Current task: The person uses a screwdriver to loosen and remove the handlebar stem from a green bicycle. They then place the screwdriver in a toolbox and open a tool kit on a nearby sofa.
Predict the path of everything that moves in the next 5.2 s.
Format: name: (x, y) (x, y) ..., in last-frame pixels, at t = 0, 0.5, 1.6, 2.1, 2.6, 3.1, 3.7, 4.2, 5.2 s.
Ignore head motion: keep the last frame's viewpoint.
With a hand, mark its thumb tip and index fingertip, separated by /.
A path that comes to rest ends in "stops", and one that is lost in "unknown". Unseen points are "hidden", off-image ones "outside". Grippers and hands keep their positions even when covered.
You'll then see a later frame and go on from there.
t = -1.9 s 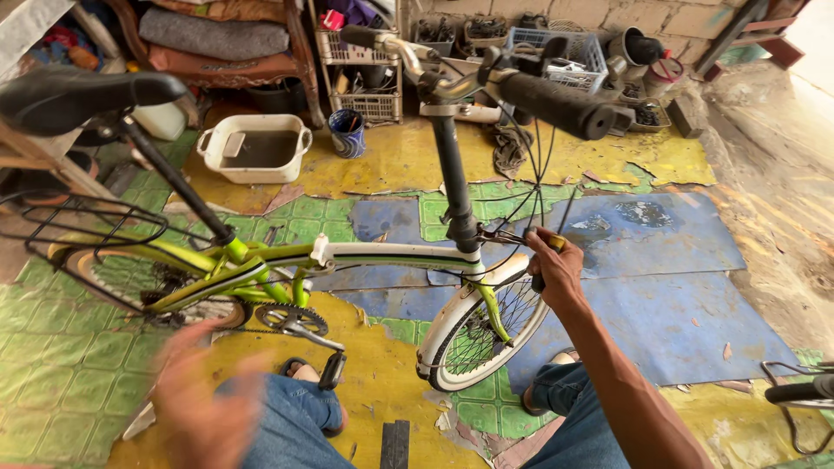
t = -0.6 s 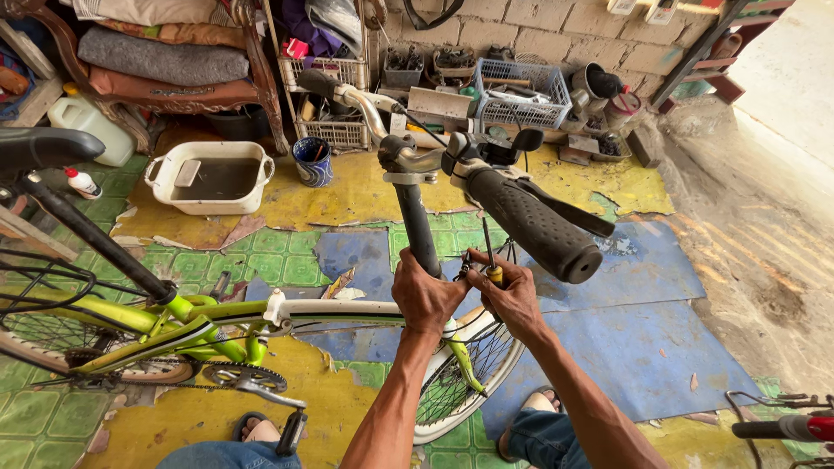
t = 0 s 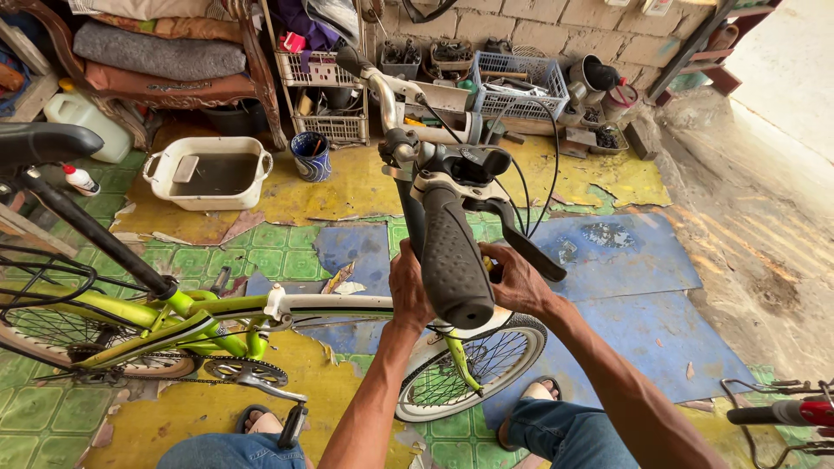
yellow and black screwdriver: (490, 264) hidden (417, 333) (461, 317) hidden hidden hidden (450, 304) (554, 341)
green and white folding bicycle: (326, 305) (309, 312) (325, 314) (345, 298) (349, 294) (348, 299) (348, 301) (343, 303) (325, 316)
left hand: (463, 266)/(425, 242) (439, 277)/(403, 241) (434, 331)/(435, 338) (478, 302)/(448, 279) (478, 315)/(475, 313) (479, 298)/(479, 303) (481, 297)/(477, 296) (473, 296)/(462, 287) (477, 299)/(486, 310)
right hand: (470, 285)/(472, 259) (487, 295)/(483, 288) (460, 316)/(452, 305) (508, 296)/(498, 302) (509, 285)/(502, 296) (504, 285)/(509, 306) (513, 289)/(499, 288) (510, 284)/(496, 293) (564, 354)/(561, 335)

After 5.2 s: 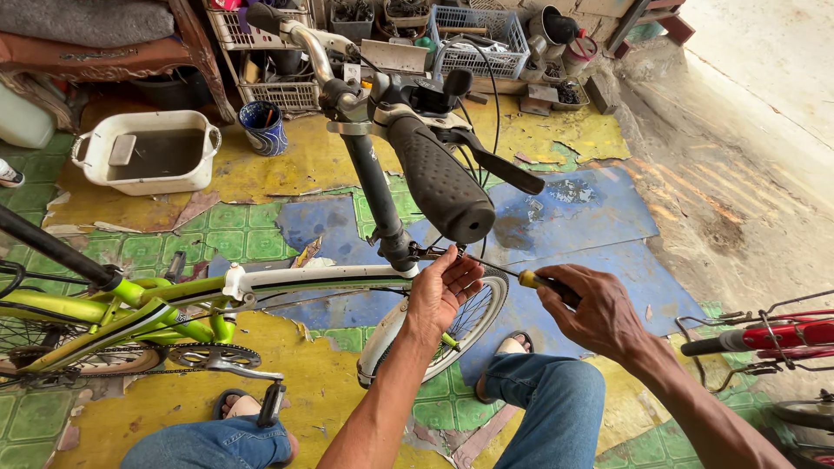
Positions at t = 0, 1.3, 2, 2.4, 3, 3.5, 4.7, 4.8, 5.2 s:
yellow and black screwdriver: (532, 279) (504, 275) (510, 278) (511, 278) (514, 282) (520, 282) (449, 269) (448, 268) (483, 255)
green and white folding bicycle: (293, 279) (272, 275) (278, 276) (281, 276) (289, 275) (296, 274) (289, 273) stops
left hand: (452, 248)/(462, 258) (441, 256)/(453, 264) (445, 258)/(455, 264) (428, 264)/(437, 269) (419, 259)/(420, 253) (423, 257)/(421, 250) (405, 257)/(364, 220) (412, 261)/(371, 215) (421, 266)/(370, 218)
right hand: (542, 290)/(538, 273) (510, 286)/(502, 268) (511, 289)/(516, 275) (511, 289)/(517, 276) (513, 293)/(519, 285) (518, 289)/(520, 279) (435, 264)/(426, 280) (430, 263)/(421, 280) (464, 254)/(461, 260)

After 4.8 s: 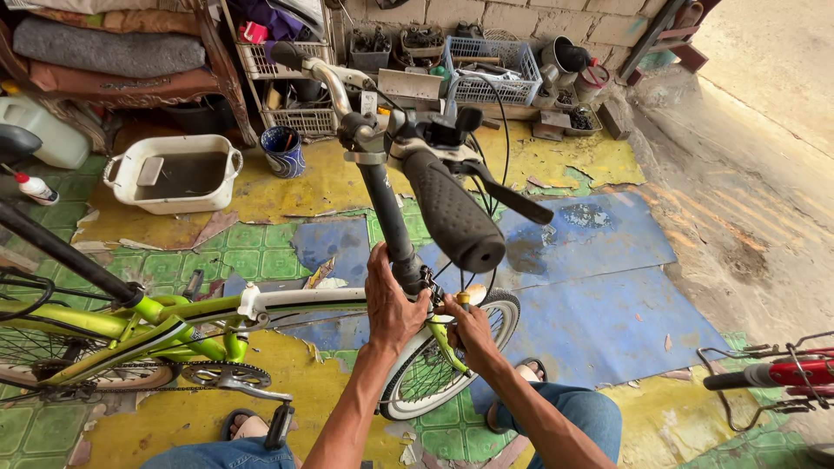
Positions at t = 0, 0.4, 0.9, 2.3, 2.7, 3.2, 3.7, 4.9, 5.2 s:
yellow and black screwdriver: (463, 298) (500, 287) hidden (472, 250) (448, 226) (489, 286) (504, 298) (551, 336) (548, 333)
green and white folding bicycle: (304, 298) (299, 301) (296, 302) (303, 307) (296, 305) (300, 310) (315, 306) (330, 311) (324, 312)
left hand: (426, 290)/(386, 244) (436, 296)/(386, 246) (449, 262)/(380, 232) (412, 227)/(409, 240) (408, 230)/(404, 238) (419, 246)/(399, 246) (461, 286)/(466, 291) (484, 296)/(488, 295) (484, 298)/(485, 297)
right hand: (445, 293)/(435, 309) (480, 285)/(476, 291) (449, 260)/(443, 256) (450, 248)/(450, 233) (420, 230)/(422, 228) (468, 290)/(466, 278) (485, 305)/(479, 289) (546, 346)/(553, 332) (547, 344)/(552, 332)

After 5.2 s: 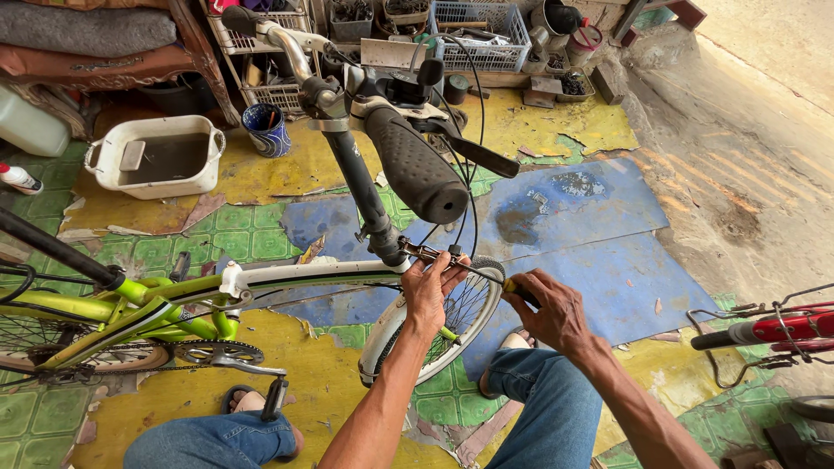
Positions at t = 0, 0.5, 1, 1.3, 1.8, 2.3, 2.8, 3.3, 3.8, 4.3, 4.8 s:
yellow and black screwdriver: (509, 285) (507, 286) (487, 256) (442, 222) (424, 218) (423, 210) (418, 204) (461, 258) (441, 277) (490, 301) (510, 287)
green and white folding bicycle: (289, 274) (291, 272) (287, 272) (272, 264) (265, 267) (269, 269) (262, 272) (268, 270) (276, 269) (287, 270) (291, 272)
left hand: (447, 254)/(449, 254) (447, 253)/(451, 253) (446, 262)/(446, 250) (406, 254)/(334, 227) (403, 221)/(348, 191) (395, 214)/(361, 199) (370, 188)/(369, 200) (369, 191)/(365, 198) (373, 249)/(352, 247) (431, 257)/(439, 262) (441, 251)/(448, 252)
right hand: (508, 296)/(514, 283) (505, 287)/(515, 299) (472, 262)/(468, 251) (425, 223)/(423, 217) (408, 225)/(404, 211) (392, 222)/(406, 187) (393, 223)/(407, 214) (446, 266)/(451, 258) (429, 283)/(437, 278) (481, 308)/(493, 293) (503, 296)/(512, 280)

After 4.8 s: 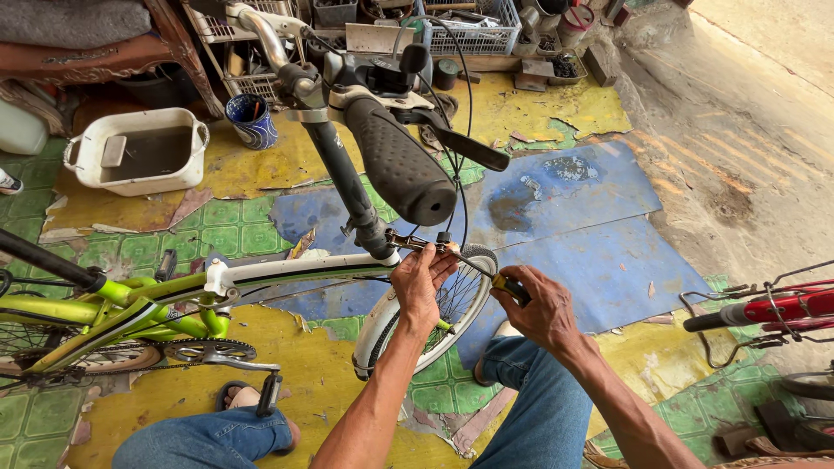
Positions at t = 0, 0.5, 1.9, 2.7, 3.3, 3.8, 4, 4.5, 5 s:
yellow and black screwdriver: (500, 281) (501, 272) (457, 234) (400, 213) (388, 192) (447, 250) stops
green and white folding bicycle: (276, 271) (272, 274) (264, 271) (244, 269) (241, 274) (249, 270) (257, 269) (263, 269) (260, 276)
left hand: (430, 246)/(437, 246) (429, 248)/(438, 248) (411, 247)/(421, 249) (383, 210)/(341, 195) (361, 219)/(342, 196) (356, 246)/(340, 240) (395, 260)/(390, 242) (379, 260)/(388, 241) (388, 236)/(347, 211)
right hand: (494, 291)/(502, 274) (499, 283)/(502, 272) (436, 240)/(436, 232) (375, 223)/(380, 211) (359, 215)/(371, 195) (422, 260)/(428, 241) (424, 259)/(431, 241) (427, 257)/(435, 238) (427, 261)/(436, 245)

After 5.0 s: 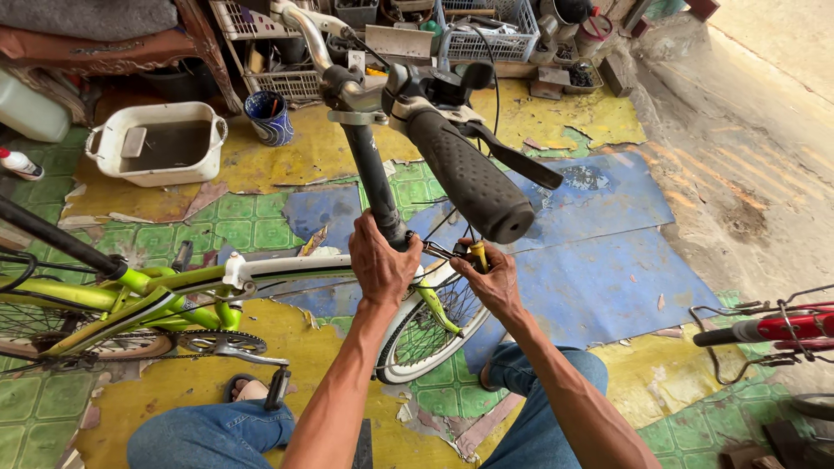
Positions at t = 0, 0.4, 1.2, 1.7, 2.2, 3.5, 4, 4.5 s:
yellow and black screwdriver: (477, 250) (480, 248) (481, 252) (486, 264) (529, 282) stops
green and white folding bicycle: (292, 267) (295, 267) (297, 270) (302, 266) (310, 264) (309, 267) (307, 267) (302, 267)
left hand: (417, 235)/(378, 208) (406, 224)/(382, 217) (410, 224)/(386, 211) (454, 245)/(458, 251) (463, 244)/(467, 245) (467, 251)/(471, 252) stops
right hand: (453, 261)/(461, 245) (456, 259)/(463, 245) (459, 264)/(464, 245) (476, 272)/(489, 240) (524, 291)/(526, 273) (531, 286)/(526, 270) (524, 290)/(538, 281) (519, 285)/(530, 283)

